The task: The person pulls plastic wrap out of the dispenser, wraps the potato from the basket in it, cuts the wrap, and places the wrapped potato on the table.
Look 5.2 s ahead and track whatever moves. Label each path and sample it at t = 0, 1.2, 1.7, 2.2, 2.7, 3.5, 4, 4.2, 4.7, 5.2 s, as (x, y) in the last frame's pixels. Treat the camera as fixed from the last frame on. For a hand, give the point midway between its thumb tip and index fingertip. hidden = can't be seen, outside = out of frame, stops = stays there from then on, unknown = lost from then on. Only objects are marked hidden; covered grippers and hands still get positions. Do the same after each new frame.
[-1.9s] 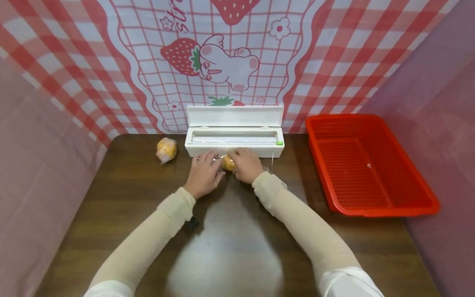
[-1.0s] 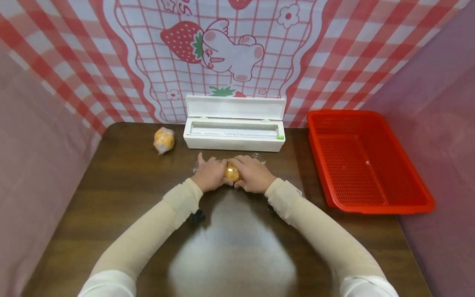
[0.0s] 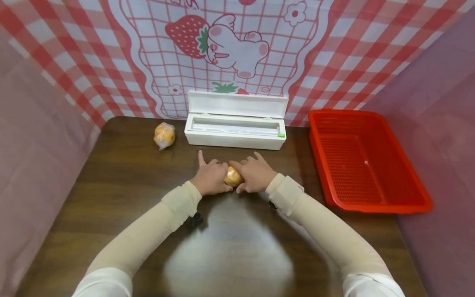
plastic-wrapped potato: (233, 177) (244, 184) (246, 183) (249, 176) (232, 175) (235, 182) (246, 196) (248, 200) (249, 217) (250, 222)
left hand: (235, 179) (255, 186) (253, 187) (253, 178) (248, 171) (241, 166) (256, 179) (258, 184) (263, 196) (261, 200)
right hand: (238, 174) (246, 172) (240, 175) (246, 164) (251, 165) (241, 190) (235, 198) (238, 200) (243, 201) (245, 196)

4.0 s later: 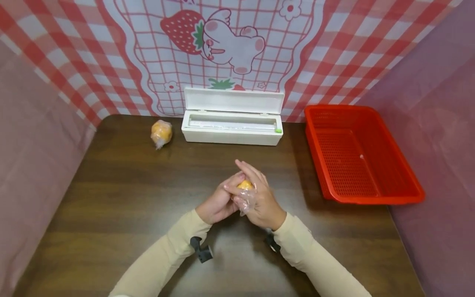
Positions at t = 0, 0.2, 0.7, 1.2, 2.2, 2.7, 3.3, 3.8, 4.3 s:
plastic-wrapped potato: (244, 191) (248, 195) (249, 213) (249, 220) (248, 227) (247, 231) (235, 212) (238, 216) (234, 215)
left hand: (254, 174) (255, 179) (261, 191) (259, 195) (258, 204) (263, 209) (250, 199) (248, 195) (239, 192)
right hand: (233, 193) (236, 195) (242, 196) (244, 192) (249, 192) (249, 191) (257, 188) (244, 184) (242, 186)

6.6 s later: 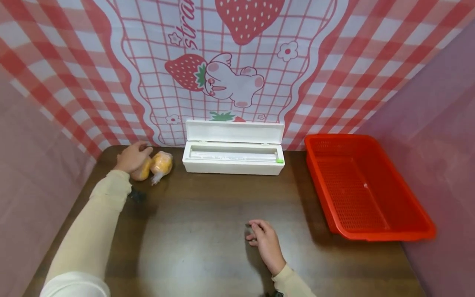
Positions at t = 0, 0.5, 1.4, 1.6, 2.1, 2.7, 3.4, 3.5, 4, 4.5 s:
plastic-wrapped potato: (162, 164) (168, 162) (233, 221) (238, 229) (244, 238) (248, 245) (247, 242) (246, 243) (238, 240) (175, 185)
left hand: (157, 146) (175, 149) (239, 204) (246, 211) (251, 223) (261, 234) (252, 219) (250, 221) (241, 211) (185, 168)
right hand: (255, 222) (255, 222) (230, 208) (234, 214) (240, 218) (246, 214) (250, 214) (250, 215) (248, 210) (247, 216)

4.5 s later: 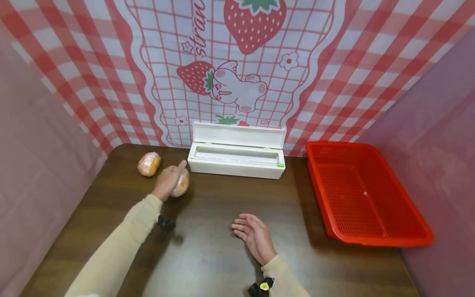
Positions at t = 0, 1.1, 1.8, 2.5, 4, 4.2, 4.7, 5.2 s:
plastic-wrapped potato: (180, 182) (179, 165) stops
left hand: (189, 167) (159, 146) (163, 155) (165, 155) (156, 151) (160, 153) (159, 151) (157, 150)

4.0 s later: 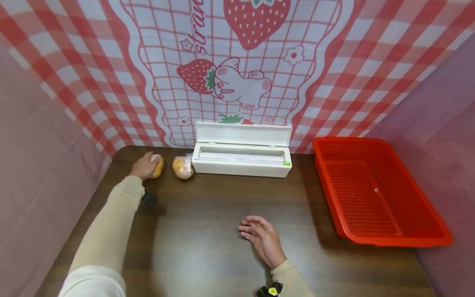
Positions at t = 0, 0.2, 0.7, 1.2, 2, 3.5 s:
left hand: (160, 152) (164, 154) (162, 152) (161, 151) (164, 156) (164, 162)

